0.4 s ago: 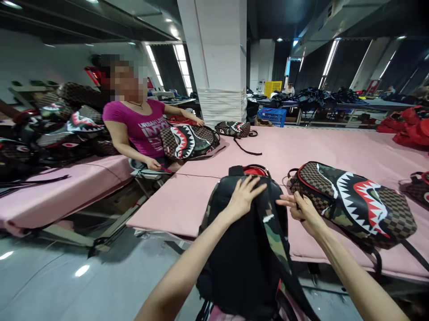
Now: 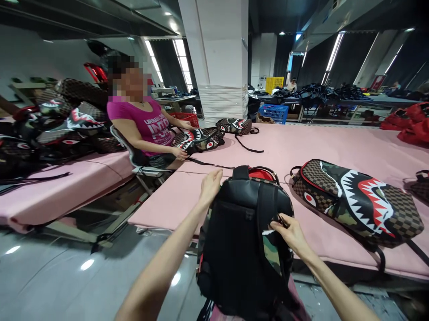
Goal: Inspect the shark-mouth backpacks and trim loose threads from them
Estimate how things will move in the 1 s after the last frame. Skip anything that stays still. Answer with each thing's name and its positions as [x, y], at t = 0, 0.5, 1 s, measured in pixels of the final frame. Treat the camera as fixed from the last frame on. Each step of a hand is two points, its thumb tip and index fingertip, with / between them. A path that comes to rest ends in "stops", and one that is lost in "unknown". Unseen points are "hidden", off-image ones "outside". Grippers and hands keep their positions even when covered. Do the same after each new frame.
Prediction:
small thread snips: [282, 221] [293, 231] [290, 228]
left hand: [228, 176]/[231, 178] [248, 170]/[246, 174] [249, 169]/[245, 171]
right hand: [270, 221]/[276, 229] [280, 230]/[285, 239] [279, 227]/[284, 236]

